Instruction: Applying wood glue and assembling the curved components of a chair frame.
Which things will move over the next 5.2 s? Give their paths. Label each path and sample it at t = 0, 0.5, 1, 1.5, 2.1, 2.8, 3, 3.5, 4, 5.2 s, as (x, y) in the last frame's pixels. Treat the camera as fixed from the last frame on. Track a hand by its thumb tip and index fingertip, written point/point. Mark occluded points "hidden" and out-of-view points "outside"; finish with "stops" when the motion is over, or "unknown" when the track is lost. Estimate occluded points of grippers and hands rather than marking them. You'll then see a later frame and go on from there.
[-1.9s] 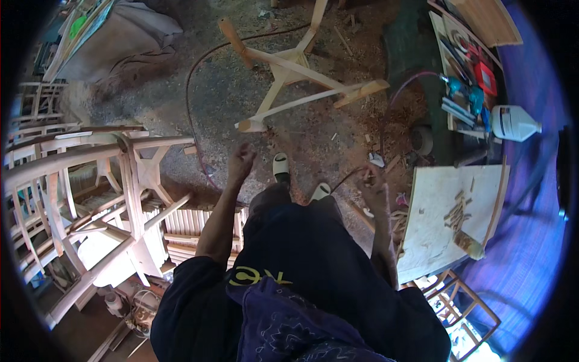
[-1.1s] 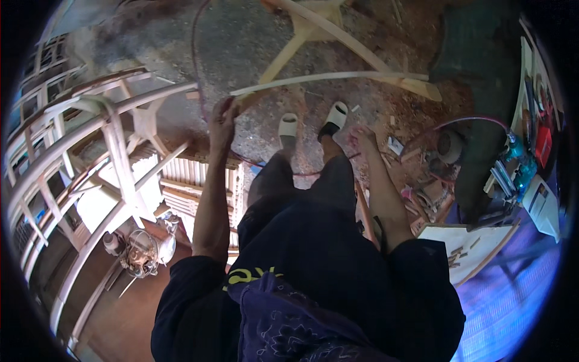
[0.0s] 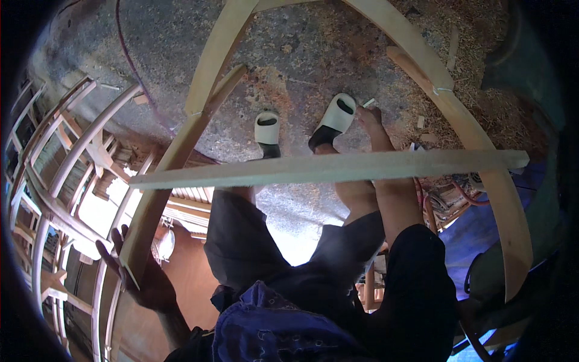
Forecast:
wooden chair frame with crossed legs: (303, 14) (303, 14) (303, 14) (303, 14) outside outside outside outside outside outside
small wooden dowel: (369, 103) (389, 105) (362, 103) (311, 193) hidden hidden hidden hidden hidden hidden
left hand: (117, 272)/(101, 243) (116, 278)/(101, 248) (122, 270)/(107, 236) (134, 233)/(128, 199) (154, 222)/(150, 191) (152, 223)/(154, 195) (153, 221)/(156, 195) (157, 217)/(161, 195) (164, 213)/(167, 193) (164, 218)/(163, 201)
right hand: (353, 105)/(357, 107) (357, 104)/(362, 102) (357, 106)/(357, 108) (332, 174)/(331, 172) unknown

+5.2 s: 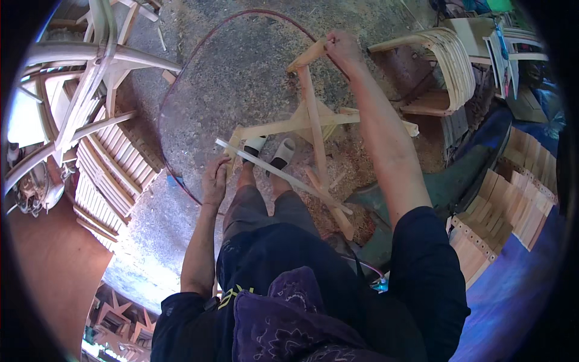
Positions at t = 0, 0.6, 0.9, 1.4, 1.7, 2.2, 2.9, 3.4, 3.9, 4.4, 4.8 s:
small wooden dowel: (325, 43) (334, 36) stops
left hand: (221, 167)/(226, 161) (222, 165)/(225, 158) (225, 153)/(224, 152) (238, 154)/(231, 154) (230, 163)/(223, 159) (225, 149)/(221, 144) (212, 136)/(208, 128) (212, 123)/(205, 125) (140, 135)/(138, 140) (156, 71)/(158, 71) (168, 49)/(168, 52)
right hand: (325, 42)/(329, 39) (337, 88)/(338, 87) (317, 189)/(316, 190) (327, 222)/(327, 221) (336, 213)/(336, 211) (333, 214)/(330, 212) (347, 215)/(348, 216) (355, 189)/(356, 188) (260, 173)/(264, 168) (235, 187)/(231, 182) (234, 185)/(236, 181)

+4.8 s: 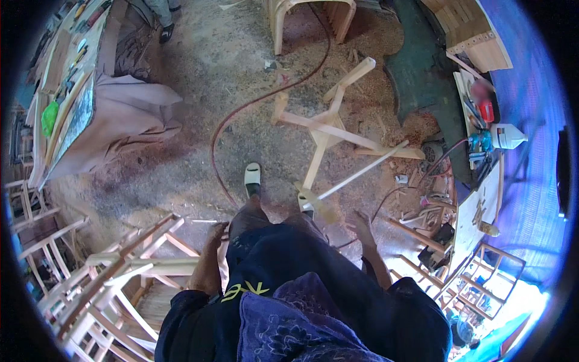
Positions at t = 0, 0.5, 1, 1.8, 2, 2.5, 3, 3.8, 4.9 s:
curved U-shaped wooden backrest rail: (312, 5) (312, 5) (312, 5) (309, 5) (303, 4) (324, 32) (337, 10) (264, 6) (462, 82)
left hand: (226, 222)/(226, 222) (197, 166)/(195, 157) (209, 123)/(200, 107) (290, 19)/(291, 1) (289, 25)/(289, 8) (305, 42)/(302, 36) (299, 19)/(299, 14) (274, 6)/outside (242, 144)/(197, 133)
right hand: (354, 215)/(352, 211) (334, 210)/(333, 211) (339, 190)/(335, 193) (273, 227)/(267, 233) (265, 231)/(260, 233) (255, 232)/(249, 235) (295, 238)/(291, 238) (355, 120)/(372, 86) (451, 179)/(458, 166)

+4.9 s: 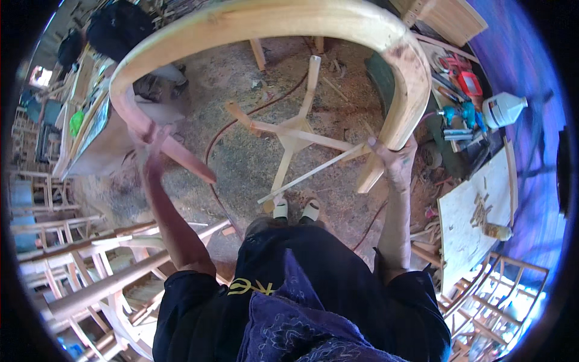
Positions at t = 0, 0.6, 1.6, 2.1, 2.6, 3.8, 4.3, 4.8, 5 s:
curved U-shaped wooden backrest rail: (276, 18) (234, 56) (273, 47) (263, 45) (263, 57) (263, 58) (260, 64) (259, 70) (259, 70)
left hand: (156, 122)/(139, 119) (179, 143)/(177, 146) (213, 134)/(211, 145) (218, 117)/(216, 125) (221, 124)/(218, 131) (226, 126)/(219, 132) (229, 124)/(223, 130) (236, 127)/(230, 134) (237, 128)/(231, 135)
right hand: (370, 139)/(385, 125) (357, 65)/(347, 72) (328, 49)/(319, 60) (330, 42)/(326, 52) (327, 57)/(325, 65) (325, 60)/(322, 63) (324, 67)/(325, 58) stops

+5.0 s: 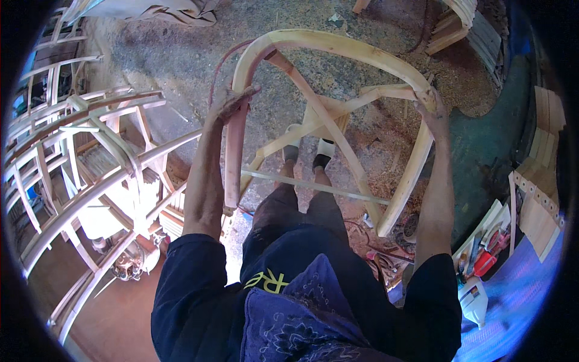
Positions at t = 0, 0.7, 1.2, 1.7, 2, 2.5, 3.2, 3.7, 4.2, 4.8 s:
curved U-shaped wooden backrest rail: (346, 47) (347, 48) (348, 48) (323, 38) stops
left hand: (259, 89)/(250, 85) (258, 52)/(259, 45) (252, 48)/(262, 45) (267, 64)/(273, 54) (269, 61)/(277, 48) stops
right hand: (416, 103)/(429, 87) (416, 104)/(424, 88) (417, 106)/(429, 90) (313, 50)/(312, 28) (317, 51)/(314, 29) stops

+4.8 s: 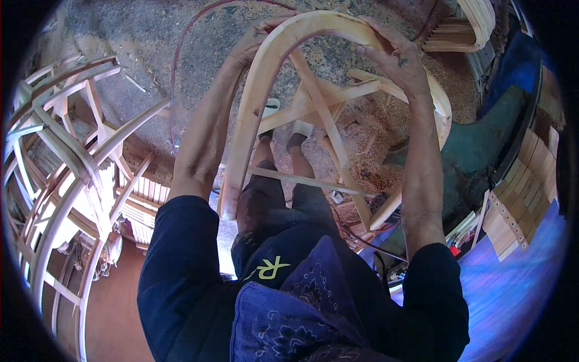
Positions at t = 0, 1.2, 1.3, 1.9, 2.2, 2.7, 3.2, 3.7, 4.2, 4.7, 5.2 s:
curved U-shaped wooden backrest rail: (369, 35) (371, 40) (373, 43) (381, 49) (379, 48) (380, 48) (380, 51) (380, 53) (378, 51) (380, 54) (379, 57)
left hand: (292, 39)/(299, 23) (290, 47)/(282, 23) (292, 51)/(281, 25) (288, 33)/(282, 11) (288, 33)/(276, 9) (288, 33)/(282, 9) (295, 33)/(282, 12) (282, 33)/(274, 9) (286, 34)/(273, 12) (289, 38)/(275, 16) (289, 42)/(278, 18)
right hand: (363, 50)/(365, 23) (379, 62)/(388, 34) (385, 68)/(396, 40) (425, 113)/(434, 101) (424, 109)/(434, 100) (421, 109)/(432, 102) (420, 109)/(434, 102) (418, 108)/(435, 106) (418, 106)/(430, 101) (421, 108)/(436, 107) (418, 112)/(434, 111)

